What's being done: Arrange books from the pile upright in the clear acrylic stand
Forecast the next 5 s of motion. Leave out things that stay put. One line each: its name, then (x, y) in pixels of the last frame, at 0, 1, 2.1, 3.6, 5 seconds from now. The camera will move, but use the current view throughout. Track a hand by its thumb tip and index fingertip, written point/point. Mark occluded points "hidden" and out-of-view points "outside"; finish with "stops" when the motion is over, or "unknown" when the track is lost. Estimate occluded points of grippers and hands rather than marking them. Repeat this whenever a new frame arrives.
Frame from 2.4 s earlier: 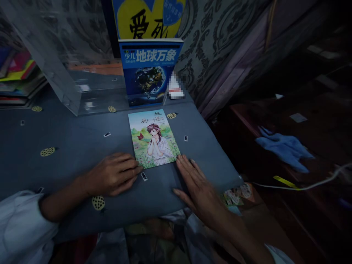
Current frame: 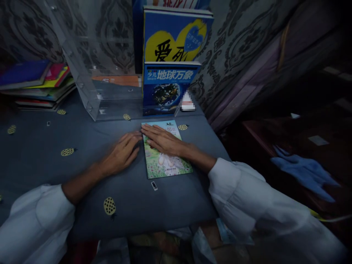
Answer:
thin paperback with a girl on the front and a green back: (166, 149) (166, 149) (168, 147) (155, 150) (154, 148)
left hand: (139, 148)/(146, 139) (150, 158)/(152, 135) (187, 187)/(198, 161) (161, 175)/(162, 167) (164, 162)/(165, 151)
right hand: (146, 142)/(140, 131) (173, 131)/(166, 121) (179, 124)/(168, 119) (179, 125)/(184, 139) (175, 136)/(175, 143)

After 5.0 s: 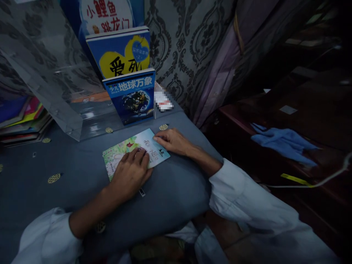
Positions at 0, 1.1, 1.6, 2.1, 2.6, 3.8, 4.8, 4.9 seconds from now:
thin paperback with a girl on the front and a green back: (136, 155) (137, 158) (138, 163) (143, 163) (142, 161) (141, 162) (141, 143) (144, 148)
left hand: (150, 166)/(149, 155) (137, 155)/(133, 142) (128, 154)/(122, 149) (151, 185)/(146, 173) (158, 188)/(156, 177) (125, 144)/(122, 146) (122, 152)/(132, 148) (126, 158)/(135, 154)
right hand: (154, 138)/(157, 145) (153, 146)/(151, 142) (156, 136)/(153, 132) (157, 135)/(153, 133) (156, 136)/(153, 135) (152, 145)/(150, 144) (156, 135)/(149, 133) (158, 138)/(148, 137)

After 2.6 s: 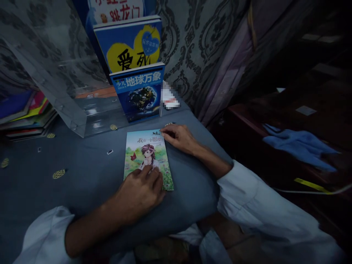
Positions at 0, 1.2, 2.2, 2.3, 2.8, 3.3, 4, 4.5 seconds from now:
thin paperback with a girl on the front and a green back: (147, 160) (146, 160) (146, 141) (150, 146) (150, 150) stops
left hand: (164, 188)/(161, 177) (130, 142)/(127, 144) (127, 150)/(138, 147) (131, 156)/(140, 152) (127, 148)/(133, 143) (136, 145)/(135, 134) (157, 134)/(161, 127) (157, 134)/(160, 125)
right hand: (162, 134)/(158, 134) (158, 143)/(155, 142) (163, 134)/(155, 131) (164, 136)/(154, 135) (160, 140)/(154, 134) stops

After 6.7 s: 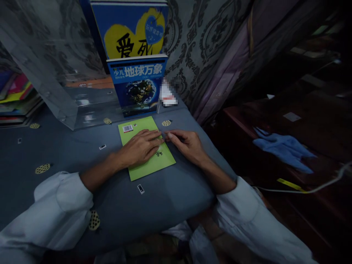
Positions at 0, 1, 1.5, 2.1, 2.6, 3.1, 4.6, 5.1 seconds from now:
left hand: (159, 147)/(166, 142) (164, 173)/(175, 165) (166, 172)/(173, 166) (132, 187)/(143, 178) (125, 189)/(132, 187) (125, 189)/(136, 181) (124, 137)/(125, 131) (123, 136)/(125, 130)
right hand: (167, 134)/(160, 135) (173, 152)/(166, 156) (174, 161)/(169, 166) (173, 161)/(170, 166) (135, 210)/(127, 183) (160, 194)/(154, 168) (145, 163)/(135, 153) (129, 141)/(132, 123)

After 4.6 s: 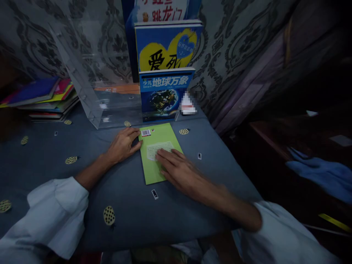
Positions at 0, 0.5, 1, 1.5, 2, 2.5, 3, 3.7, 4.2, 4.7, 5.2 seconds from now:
left hand: (142, 141)/(143, 135) (141, 140)/(143, 134) (141, 140)/(144, 133) (141, 140)/(145, 133) (152, 137)/(156, 133) (166, 133)/(172, 129) (165, 134)/(173, 129) (165, 135)/(175, 129) (165, 136)/(175, 132) (166, 137)/(175, 136) (165, 140)/(177, 139)
right hand: (161, 169)/(152, 158) (147, 145)/(151, 128) (162, 138)/(162, 124) (169, 131)/(164, 122) (174, 123)/(167, 119) (174, 122)/(167, 119) (175, 122)/(168, 120) (175, 123)/(167, 121) (175, 123)/(167, 122) (178, 126)/(168, 126) (184, 133)/(173, 131)

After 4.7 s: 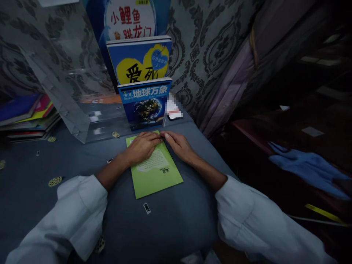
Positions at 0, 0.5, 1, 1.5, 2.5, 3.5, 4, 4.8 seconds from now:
left hand: (154, 144)/(163, 142) (154, 147)/(165, 146) (155, 148)/(166, 147) (164, 157)/(168, 151) (166, 161)/(170, 157) (170, 166)/(172, 159) (168, 164)/(173, 158) (168, 172)/(173, 164)
right hand: (163, 134)/(155, 134) (169, 140)/(160, 139) (171, 137)/(162, 140) (171, 138)/(164, 144) (173, 140)/(166, 145) (173, 146)/(168, 153) (179, 175)/(168, 167) (180, 187)/(167, 178)

